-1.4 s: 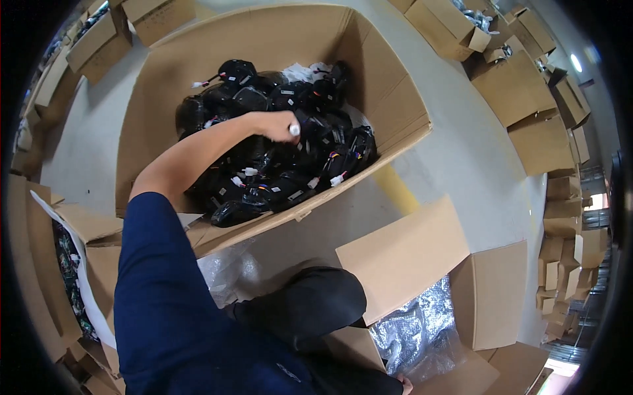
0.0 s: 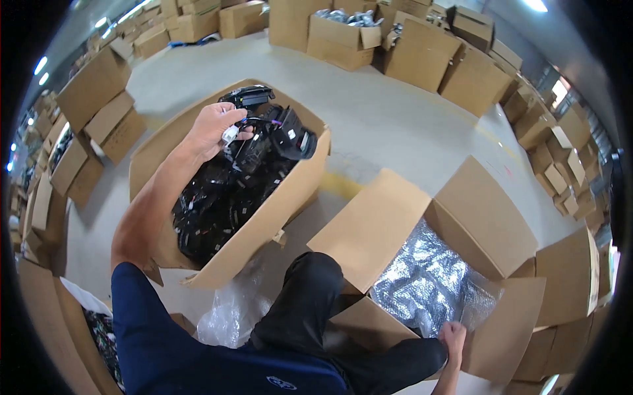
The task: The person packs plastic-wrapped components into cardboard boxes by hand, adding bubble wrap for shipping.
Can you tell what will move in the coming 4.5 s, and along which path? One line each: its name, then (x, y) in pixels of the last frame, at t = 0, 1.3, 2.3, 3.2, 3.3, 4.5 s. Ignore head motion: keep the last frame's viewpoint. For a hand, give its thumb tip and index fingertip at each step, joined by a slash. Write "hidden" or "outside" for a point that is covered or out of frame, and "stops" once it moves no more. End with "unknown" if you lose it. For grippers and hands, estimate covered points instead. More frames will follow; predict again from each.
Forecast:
black plastic-wrapped component: (292, 136) (472, 316) (419, 237) stops
black plastic-wrapped component: hidden hidden (436, 280) (475, 260) (472, 258) (442, 256)
left hand: (244, 111)/(243, 117) (444, 258)/(440, 261) (431, 306)/(421, 311) (439, 297)/(427, 310) (439, 300)/(426, 312) (441, 334)/(438, 334)
right hand: (447, 325)/(444, 331) (463, 331)/(484, 320) (421, 242)/(421, 247) (482, 266)/(469, 260) (482, 262)/(471, 258) (462, 293)/(446, 282)

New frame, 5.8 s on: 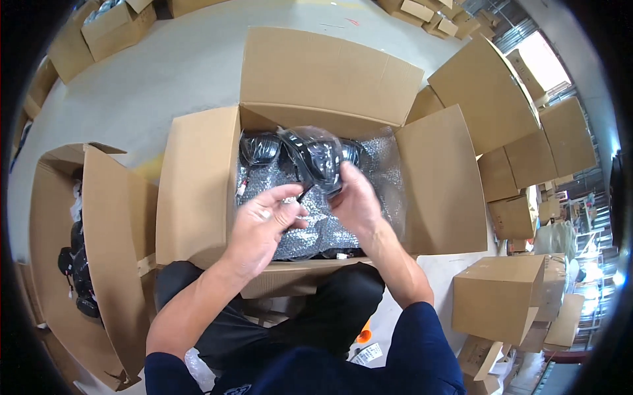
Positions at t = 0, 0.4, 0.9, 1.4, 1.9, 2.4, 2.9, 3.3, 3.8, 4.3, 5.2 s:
black plastic-wrapped component: (315, 160) (386, 155) (352, 155) (373, 158) stops
black plastic-wrapped component: hidden hidden hidden hidden hidden hidden (58, 221) (185, 261) (289, 193) (258, 198) (238, 207)
black plastic-wrapped component: hidden hidden hidden hidden (123, 256) (113, 231) (60, 247) (150, 293) (177, 127) (211, 149) (317, 192)
left hand: (293, 205)/(300, 189) (316, 220)/(318, 196) (313, 229)/(315, 204) (102, 158)/(111, 148) (128, 267)/(123, 267) (102, 231)/(106, 235) (48, 249)/(50, 238) (139, 284)/(144, 256) (145, 121)/(162, 116) (191, 137)/(198, 138) (232, 130)/(247, 142)
right hand: (344, 160)/(334, 163) (394, 152)/(404, 146) (352, 167)/(360, 165) (368, 202)/(375, 192) (367, 223)/(373, 218) (374, 225)/(380, 224) (344, 198)/(352, 205) (200, 211)/(180, 230) (295, 180)/(301, 170) (272, 194)/(281, 177) (330, 179)/(328, 180)

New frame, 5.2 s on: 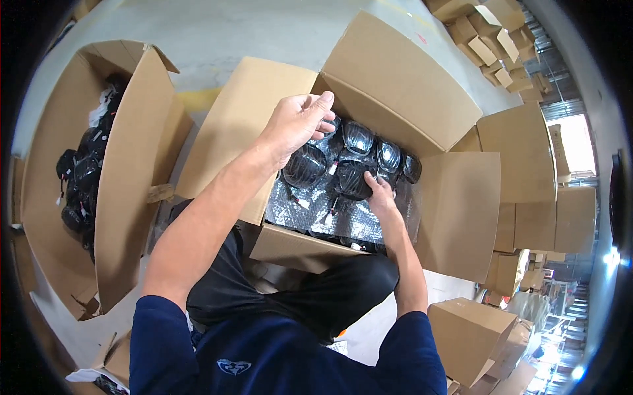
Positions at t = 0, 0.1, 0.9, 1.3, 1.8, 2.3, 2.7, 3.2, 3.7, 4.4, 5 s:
black plastic-wrapped component: hidden hidden hidden hidden hidden (128, 243) (124, 231) (59, 149) (373, 152) (373, 191) (374, 201)
black plastic-wrapped component: hidden hidden hidden hidden hidden hidden hidden (85, 183) (322, 199) (323, 137) (345, 164)
left hand: (332, 92)/(330, 109) (334, 92)/(331, 108) (129, 62)/(139, 58) (127, 218)/(119, 218) (130, 217)/(126, 214) (132, 247)/(131, 234) (117, 237)/(114, 233) (50, 179)/(56, 171) (285, 66)/(326, 129) (304, 90)/(321, 117) (338, 116)/(337, 139)
right hand: (369, 172)/(365, 172) (369, 173)/(364, 173) (387, 206)/(387, 214) (383, 222)/(388, 229) (391, 219)/(391, 225) (391, 220)/(391, 224) (385, 220)/(385, 224) (386, 197)/(384, 193) (396, 174)/(403, 143) (390, 184)/(379, 182) (386, 192)/(414, 169)

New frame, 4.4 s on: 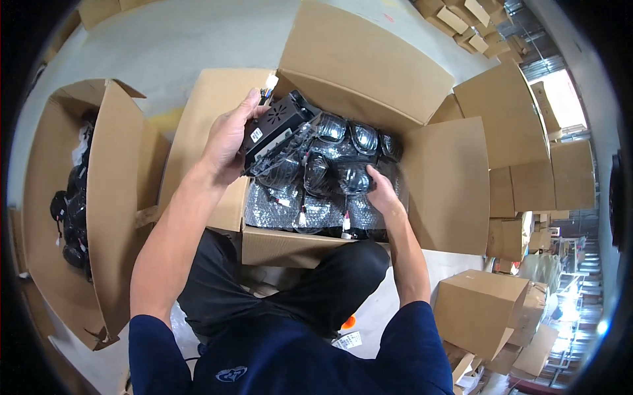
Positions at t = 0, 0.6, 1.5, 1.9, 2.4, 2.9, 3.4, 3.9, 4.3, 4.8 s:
black plastic-wrapped component: (280, 133) (306, 156) (408, 190) (385, 189) stops
left hand: (253, 91)/(277, 113) (291, 109)/(298, 132) (322, 130)/(321, 147) (305, 132)/(305, 145) (320, 127)/(313, 153) (66, 190)/(72, 199) (95, 270)/(93, 260) (97, 258)/(97, 254) (96, 264)/(98, 264) (77, 271)/(76, 268)
right hand: (370, 167)/(359, 167) (363, 177)/(389, 148) (412, 191)/(419, 195) (384, 213)/(392, 204) (390, 208)/(392, 208) (385, 208)/(386, 207) (398, 218)/(399, 219) (396, 219)/(400, 219) (398, 217)/(398, 217) (399, 214)/(401, 215)

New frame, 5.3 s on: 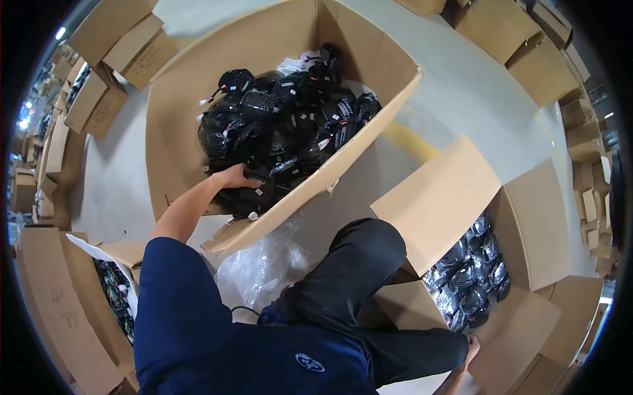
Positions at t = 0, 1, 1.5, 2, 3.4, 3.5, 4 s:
black plastic-wrapped component: hidden hidden (244, 134) (454, 214) (441, 279) stops
black plastic-wrapped component: hidden hidden (251, 87) (503, 152) (518, 233) (512, 251) (505, 289)
black plastic-wrapped component: (252, 193) (236, 140) (226, 101) (485, 158) (523, 230) (519, 245) (511, 271)
left hand: (259, 187)/(250, 173) (264, 181)/(256, 171) (227, 82)/(230, 93) (479, 212)/(486, 180) (517, 208)/(523, 218) (518, 228)/(522, 235) (521, 255)/(510, 253)
right hand: (467, 336)/(466, 337) (468, 339)/(467, 339) (477, 333)/(474, 335) (487, 292)/(534, 270) (478, 275)/(483, 269) (521, 278)/(516, 265) (520, 308)/(515, 290)

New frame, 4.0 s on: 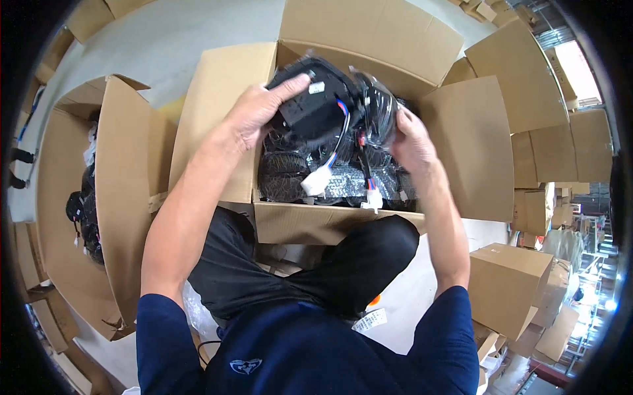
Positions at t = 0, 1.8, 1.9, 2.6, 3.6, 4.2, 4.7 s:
black plastic-wrapped component: (377, 111) (336, 182) stops
black plastic-wrapped component: (313, 101) (415, 196) (395, 193) (375, 183) stops
black plastic-wrapped component: hidden hidden hidden (111, 220) (64, 185) outside hidden
left hand: (302, 75)/(305, 85) (357, 152)/(341, 155) (364, 149)/(344, 152) (115, 225)/(104, 223) (58, 201)/(60, 196) outside unknown
right hand: (398, 114)/(376, 104) (400, 193)/(409, 195) (410, 197)/(419, 196) (404, 180)/(409, 183) (395, 180)/(399, 182) (394, 181)/(396, 180) (392, 178)/(395, 178)

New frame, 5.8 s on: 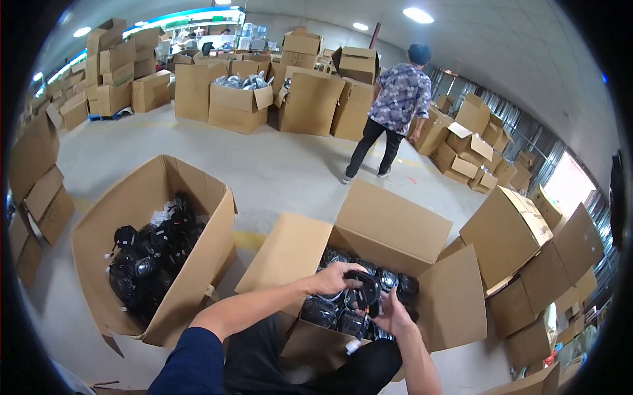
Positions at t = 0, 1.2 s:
left hand: (362, 286)/(369, 275) (323, 115)/(328, 96)

